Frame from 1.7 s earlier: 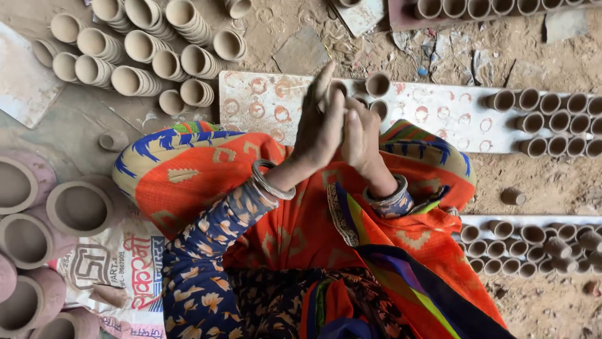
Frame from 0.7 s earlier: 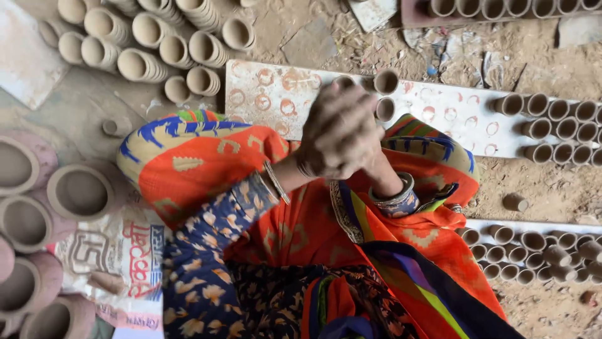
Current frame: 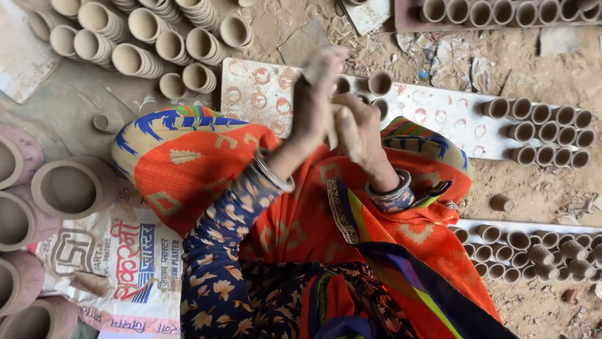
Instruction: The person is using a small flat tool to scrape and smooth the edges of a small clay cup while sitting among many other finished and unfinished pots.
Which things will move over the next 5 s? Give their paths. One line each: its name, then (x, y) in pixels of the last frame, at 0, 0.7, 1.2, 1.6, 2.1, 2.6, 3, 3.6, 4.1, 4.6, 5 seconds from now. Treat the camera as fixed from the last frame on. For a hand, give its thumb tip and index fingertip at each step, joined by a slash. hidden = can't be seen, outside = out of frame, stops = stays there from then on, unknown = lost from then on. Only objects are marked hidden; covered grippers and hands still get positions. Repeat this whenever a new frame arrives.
small ribbed clay cup: (337, 122) (362, 97) (358, 78) (374, 95) (334, 103) (323, 69) (328, 60) (338, 76) (357, 95) (380, 107) (384, 97)
flat gray scraping sheet: (331, 124) (276, 105) (279, 100) (283, 102) (282, 100) (279, 94) (277, 82) (325, 48) (339, 82) hidden hidden
left hand: (333, 62)/(346, 54) (262, 74)/(280, 63) (264, 74)/(279, 50) (268, 77)/(284, 53) (264, 77)/(281, 53) (260, 73)/(275, 41) (258, 66)/(266, 31) (317, 47)/(337, 26) (355, 77)/(367, 47) (381, 117)/(394, 90) (388, 119)/(401, 100)
right hand: (344, 106)/(330, 104) (384, 73)/(340, 82) (375, 65)/(337, 71) (375, 57)/(349, 95) (361, 62)/(317, 72) (361, 56)/(310, 68) (344, 63)/(315, 67) (367, 88)/(344, 80) (356, 119)/(359, 90) (376, 121)/(378, 109) (384, 116)/(382, 108)

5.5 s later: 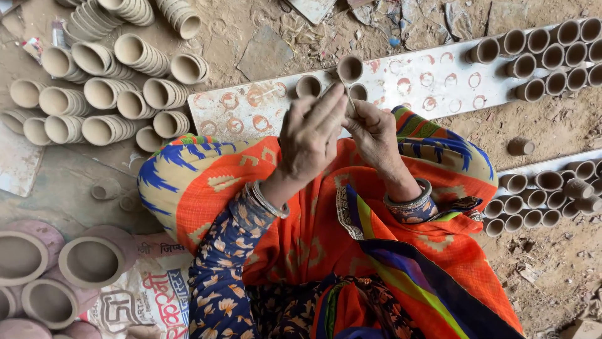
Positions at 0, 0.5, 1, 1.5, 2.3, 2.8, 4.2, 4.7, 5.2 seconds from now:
small ribbed clay cup: (344, 105) (340, 105) (345, 110) (335, 108) (331, 103) (333, 107) (335, 114) (334, 110) (326, 109)
left hand: (341, 118)/(345, 95) (332, 102)/(335, 83) (337, 117)/(340, 99) (306, 94)/(323, 86) (343, 130)/(344, 107) (321, 113)/(322, 90) (327, 110)/(324, 87) (336, 120)/(327, 97) (294, 95)/(306, 82)
right hand: (341, 120)/(345, 116) (339, 126)/(338, 112) (341, 127)/(343, 119) (335, 137)/(332, 112) (337, 127)/(334, 112) (332, 132)/(332, 122) (330, 138)/(329, 121) (332, 130)/(331, 120) (329, 132)/(328, 118)

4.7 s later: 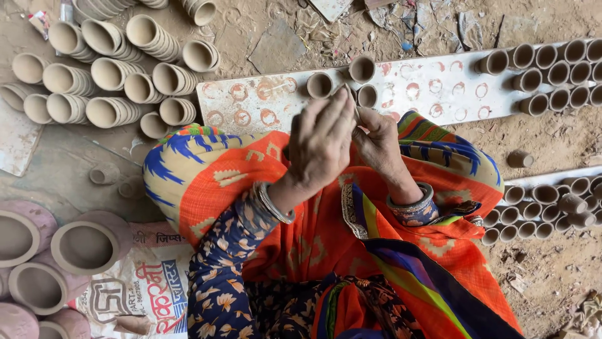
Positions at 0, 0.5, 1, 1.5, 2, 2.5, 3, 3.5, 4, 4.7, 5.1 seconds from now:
small ribbed clay cup: (348, 105) (340, 103) (349, 96) (350, 94) (346, 97) (332, 107) (338, 97) (340, 105) (340, 107) (339, 107) (344, 103)
flat gray scraping sheet: hidden (319, 89) (322, 89) hidden hidden hidden (318, 75) (317, 84) (319, 83) (321, 82) (309, 77)
left hand: (351, 115)/(345, 91) (311, 86)/(323, 74) (316, 88)/(328, 75) (363, 120)/(368, 84) (341, 100)/(358, 58) (328, 84)/(336, 52) (295, 63)/(323, 37) (301, 90)/(321, 52) (332, 95)/(344, 58) (301, 82)/(322, 47) (286, 90)/(305, 48)
right hand: (344, 125)/(344, 116) (342, 127)/(341, 113) (365, 104)/(351, 84) (353, 112)/(352, 105) (342, 117)/(341, 116) (331, 123)/(328, 112) (353, 112)/(346, 96) (354, 122)/(346, 99) (339, 126)/(337, 118) (344, 128)/(342, 108) (346, 129)/(346, 106)

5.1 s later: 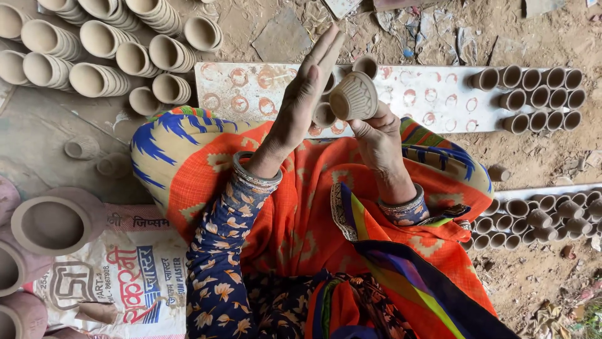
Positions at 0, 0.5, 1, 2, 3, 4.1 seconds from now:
small ribbed clay cup: (354, 97) (349, 105) (343, 106) (357, 95) (373, 89) (373, 95)
flat gray scraping sheet: (330, 62) (330, 64) (330, 65) (338, 77) hidden hidden
left hand: (308, 71)/(327, 33) (357, 97)/(354, 52) (317, 59)/(325, 23) (327, 87)/(342, 56) (367, 114)/(364, 83) (342, 111)/(349, 73)
right hand: (354, 123)/(355, 100) (343, 124)/(341, 111) (352, 124)/(348, 107) (370, 115)/(369, 96) (395, 96)/(379, 82) (377, 114)/(374, 87)

